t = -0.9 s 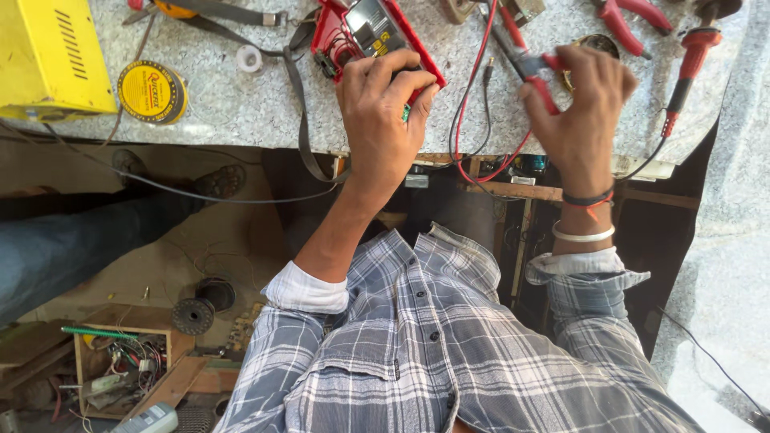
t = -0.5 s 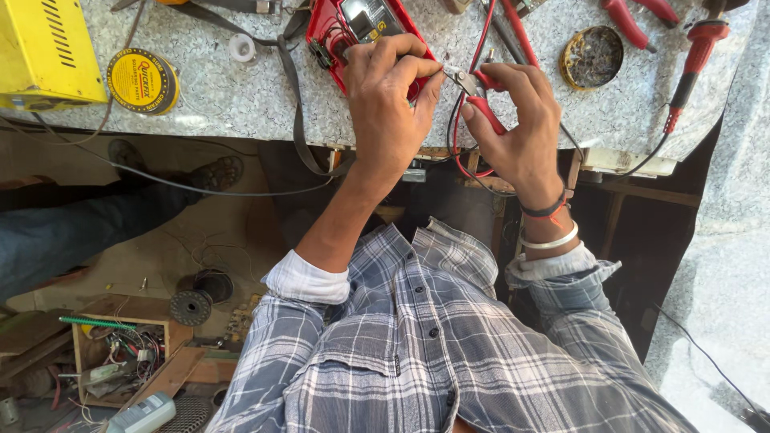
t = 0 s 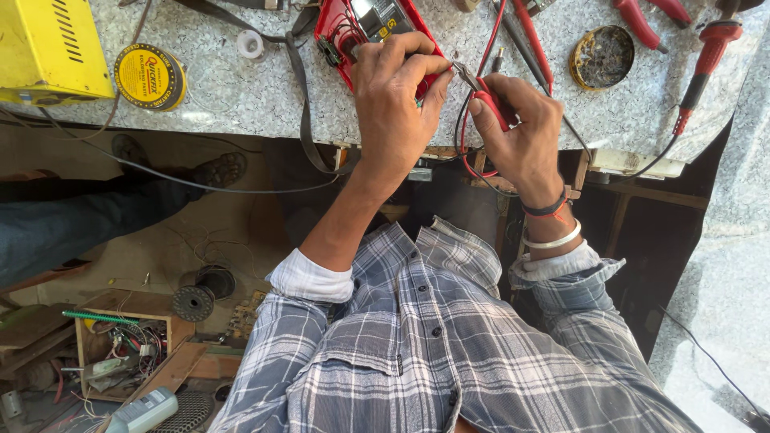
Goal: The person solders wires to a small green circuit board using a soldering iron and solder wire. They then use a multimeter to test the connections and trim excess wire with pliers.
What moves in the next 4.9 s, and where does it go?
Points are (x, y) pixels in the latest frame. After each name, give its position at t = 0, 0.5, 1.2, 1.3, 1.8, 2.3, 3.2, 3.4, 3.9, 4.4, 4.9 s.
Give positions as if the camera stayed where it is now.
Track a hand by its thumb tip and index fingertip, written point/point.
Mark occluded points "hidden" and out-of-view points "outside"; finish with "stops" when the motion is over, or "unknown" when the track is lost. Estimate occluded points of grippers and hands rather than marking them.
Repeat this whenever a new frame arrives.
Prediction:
red-handled cutting pliers: (484, 97) (478, 94) (474, 100) (474, 99) (471, 98) (474, 89) (651, 9) (526, 42) (527, 49) stops
red soldering iron: (716, 41) (716, 41) (716, 41) (716, 41) (716, 41) (716, 41) (716, 41) (716, 41) (713, 57) (648, 138) (531, 139)
left hand: (453, 76)/(443, 67) (449, 75)/(440, 67) (447, 79)/(438, 67) (447, 80)/(439, 66) (447, 79)/(439, 73) (451, 73)/(438, 76) (448, 76)/(442, 73) (450, 78)/(443, 73) (448, 78)/(440, 73) (385, 79)/(392, 37) (443, 99)/(431, 81)
right hand: (470, 100)/(484, 85) (462, 100)/(480, 77) (460, 108)/(474, 73) (460, 106)/(473, 72) (463, 102)/(463, 68) (464, 90)/(469, 75) (637, 15)/(641, 4) (523, 54)/(556, 7) (698, 69)/(716, 68) (637, 150)/(637, 141) (529, 155)/(539, 135)

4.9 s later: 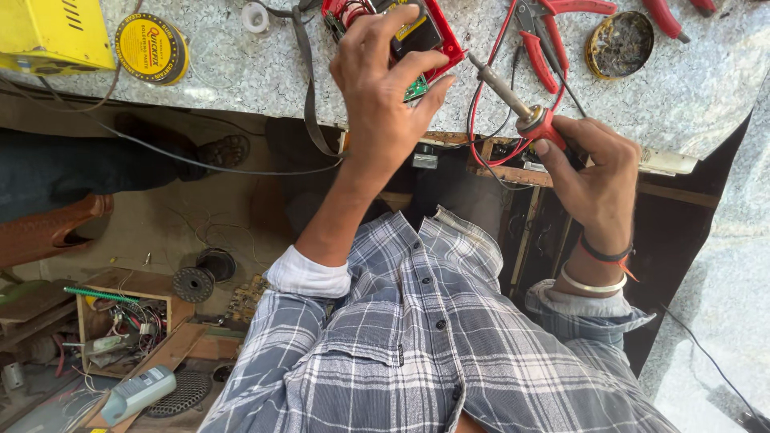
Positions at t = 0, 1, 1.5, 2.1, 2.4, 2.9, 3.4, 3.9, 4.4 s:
red soldering iron: (541, 126) (530, 115) (539, 118) (532, 115) (537, 121) (536, 116) (541, 121) (743, 99) (746, 48)
left hand: (452, 82)/(441, 62) (464, 58)/(447, 64) (464, 58)/(449, 64) (459, 55)/(447, 65) (461, 61)/(445, 67) (463, 57)/(447, 64) (463, 58)/(448, 64) (455, 64)/(445, 57) (456, 61)/(445, 57)
right hand: (539, 144)/(550, 123) (529, 132)/(543, 111) (538, 136)/(550, 115) (532, 134)/(546, 112) (535, 139)/(549, 116) (536, 134)/(548, 111) (547, 138)/(554, 116) (735, 118)/(743, 102) (731, 76)/(755, 55)

